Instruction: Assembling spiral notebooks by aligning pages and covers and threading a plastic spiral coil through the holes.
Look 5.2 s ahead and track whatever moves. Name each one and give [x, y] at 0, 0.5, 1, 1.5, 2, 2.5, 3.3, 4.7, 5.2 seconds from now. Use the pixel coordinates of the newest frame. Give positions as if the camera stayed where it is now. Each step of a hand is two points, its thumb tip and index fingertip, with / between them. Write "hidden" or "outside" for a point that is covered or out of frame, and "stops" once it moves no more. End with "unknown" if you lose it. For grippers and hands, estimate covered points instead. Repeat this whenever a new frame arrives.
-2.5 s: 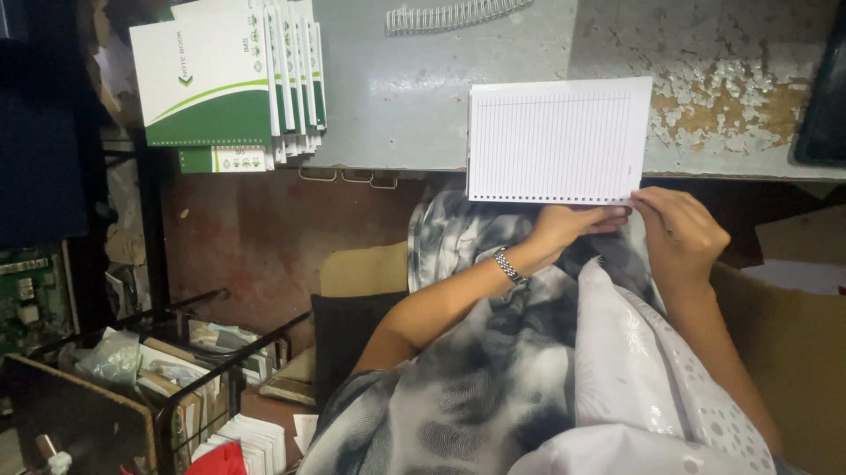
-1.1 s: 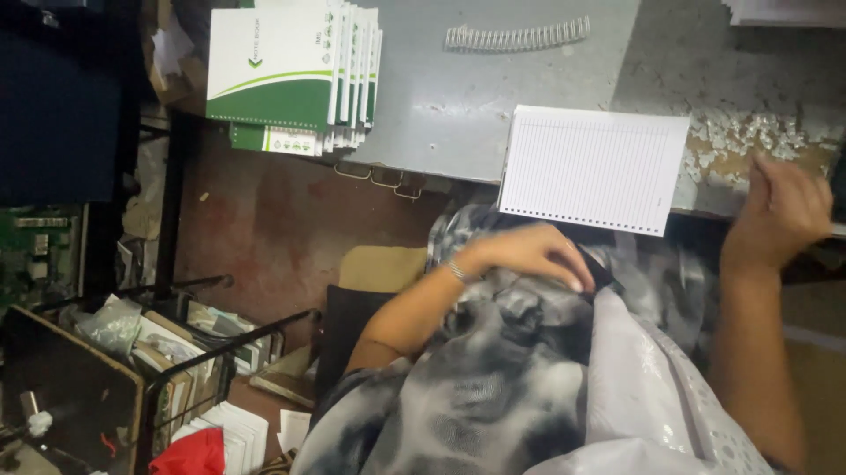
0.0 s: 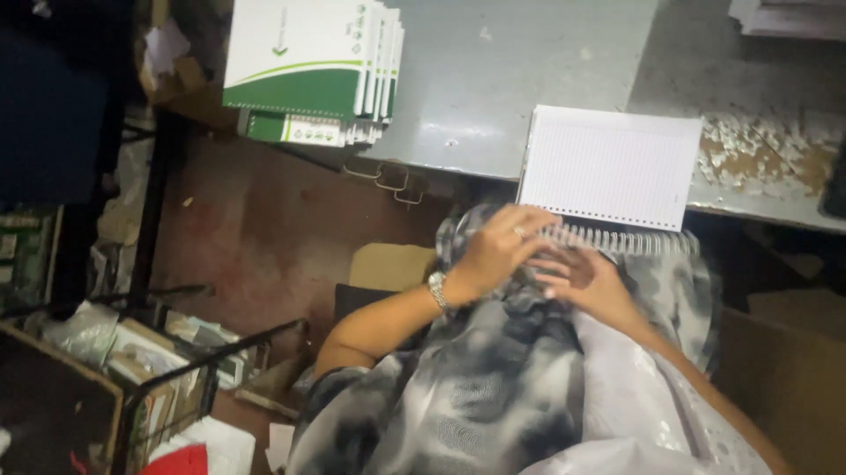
white spiral binding coil: [611, 240] [607, 248] [595, 237] [600, 227] [596, 229] [599, 227] stops
left hand: [548, 243]/[554, 224] [553, 256]/[563, 219] [529, 189]/[523, 195] [531, 196]/[528, 195] [529, 204]/[527, 194] [530, 204]/[527, 194] [529, 194]/[524, 190] [541, 204]/[532, 195] [542, 202]/[533, 198]
right hand: [547, 298]/[563, 255] [549, 234]/[566, 246] [535, 223]/[557, 243] [544, 226]/[552, 228] [543, 221]/[549, 225] [543, 215]/[548, 223] [525, 215]/[535, 218] [545, 214]/[546, 220] [545, 219]/[546, 223]

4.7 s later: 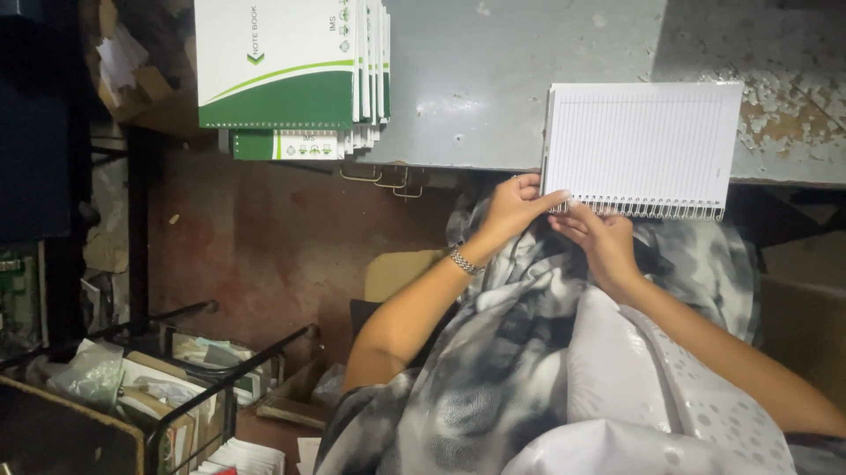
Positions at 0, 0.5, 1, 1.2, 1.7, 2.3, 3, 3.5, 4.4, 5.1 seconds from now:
white spiral binding coil: [637, 208] [638, 209] [633, 210] [634, 211] [630, 209] [627, 209] [623, 207] stops
left hand: [567, 194]/[553, 183] [566, 192]/[553, 186] [585, 194]/[562, 190] [579, 190]/[561, 190] [577, 182]/[563, 191] [579, 193]/[565, 197] [615, 197]/[604, 207] [647, 207]/[633, 214] [667, 205]/[655, 214] [631, 205]/[622, 205]
right hand: [570, 203]/[570, 208] [573, 210]/[571, 212] [588, 203]/[588, 211] [588, 201]/[589, 213] [607, 207]/[602, 211] [608, 206]/[600, 215] [637, 198]/[631, 210] [665, 205]/[655, 216] [691, 205]/[683, 221] [672, 214]/[672, 210]

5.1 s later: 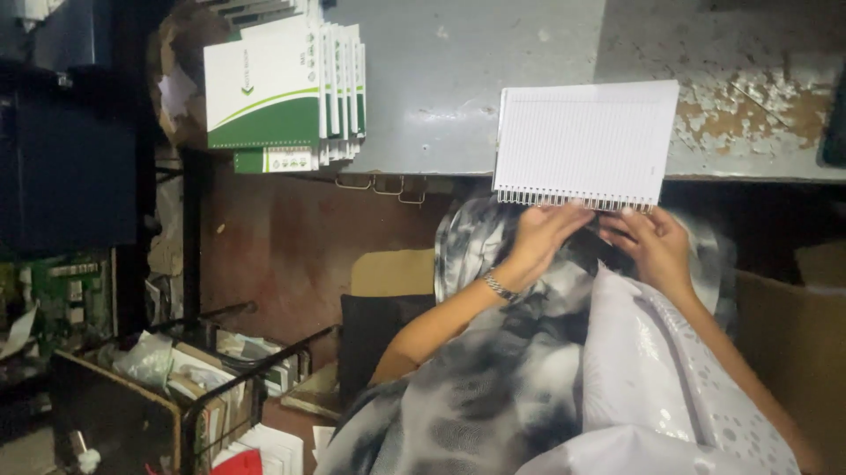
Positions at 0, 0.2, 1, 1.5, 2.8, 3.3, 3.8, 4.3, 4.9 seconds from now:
white punched notebook with lined pages: [584, 142] [583, 140] [587, 144] [585, 110] [586, 157] [588, 164] [589, 169] [587, 177] [588, 179]
white spiral binding coil: [575, 202] [573, 200] [574, 202] [494, 95] [519, 168] [522, 173] [521, 176] [521, 184] [522, 187]
left hand: [579, 203]/[577, 203] [566, 199]/[561, 200] [544, 188]/[574, 179] [514, 158]/[510, 150] [522, 228]/[531, 220] [520, 220]/[523, 212] [518, 215]/[526, 207] [521, 205]/[527, 195] [521, 229]/[525, 217]
right hand: [623, 210]/[628, 207] [618, 204]/[621, 206] [639, 199]/[639, 198] [630, 204]/[663, 153] [609, 211]/[629, 191] [621, 212]/[623, 193] [603, 215]/[619, 197] [604, 222]/[614, 209] [604, 224]/[619, 213]

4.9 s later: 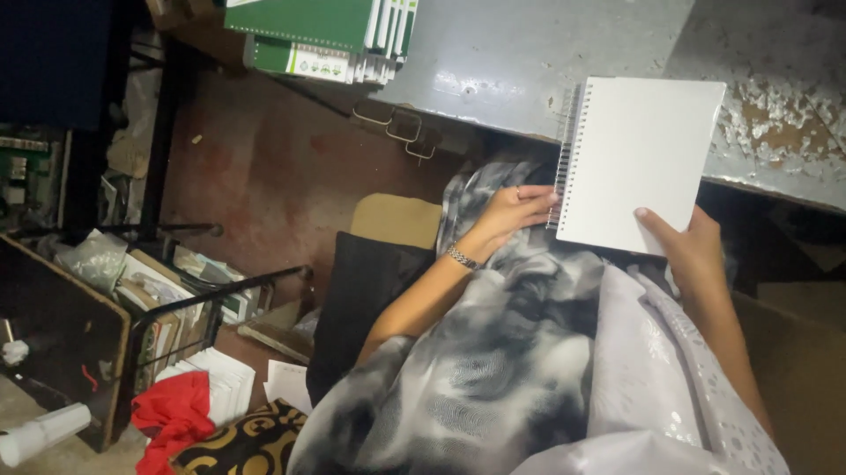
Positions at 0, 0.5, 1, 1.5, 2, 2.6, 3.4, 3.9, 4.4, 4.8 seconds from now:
white punched notebook with lined pages: [637, 164] [638, 164] [641, 164] [642, 168] [642, 169] [647, 167] [646, 166] [639, 177] [630, 191] [631, 193]
white spiral binding coil: [564, 157] [566, 157] [567, 156] [570, 152] [568, 159] [574, 158] [573, 155] [568, 166] [562, 180] [563, 183]
left hand: [553, 200]/[555, 190] [554, 199]/[560, 193] [554, 198]/[552, 189] [542, 186]/[556, 197] [555, 208]/[554, 195] [557, 208]/[563, 205] [558, 203]/[535, 227] [575, 185]/[560, 166] [565, 185]/[574, 178] [578, 168]/[573, 189]
right hand: [642, 213]/[655, 206] [642, 212]/[658, 206] [645, 215]/[660, 208] [657, 209]/[656, 202] [642, 214]/[671, 196] [645, 212]/[674, 198] [642, 211]/[668, 197] [638, 221]/[668, 206] [653, 214]/[653, 208] [652, 218]/[652, 211]

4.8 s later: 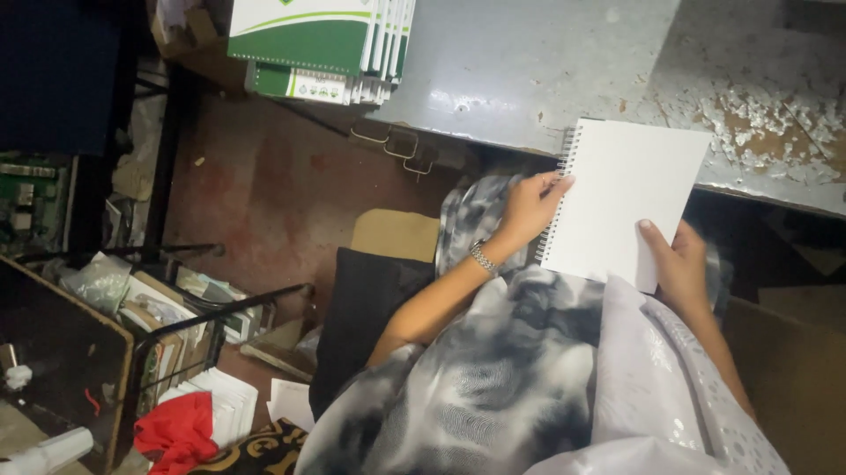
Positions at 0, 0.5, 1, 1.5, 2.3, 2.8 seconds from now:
white punched notebook with lined pages: [623, 202] [621, 203] [633, 197] [655, 189] [640, 159] [635, 163]
white spiral binding coil: [556, 194] [554, 194] [562, 188] [565, 182] [566, 160] [560, 168]
left hand: [570, 179]/[566, 199] [567, 187]/[561, 174] [574, 201]/[567, 166] [575, 212]/[562, 164] [574, 177]/[560, 148] [571, 179]/[558, 152]
right hand: [645, 225]/[645, 219] [648, 224]/[654, 210] [667, 232]/[669, 207] [700, 253]/[743, 176] [685, 204]/[703, 174] [683, 205]/[704, 176]

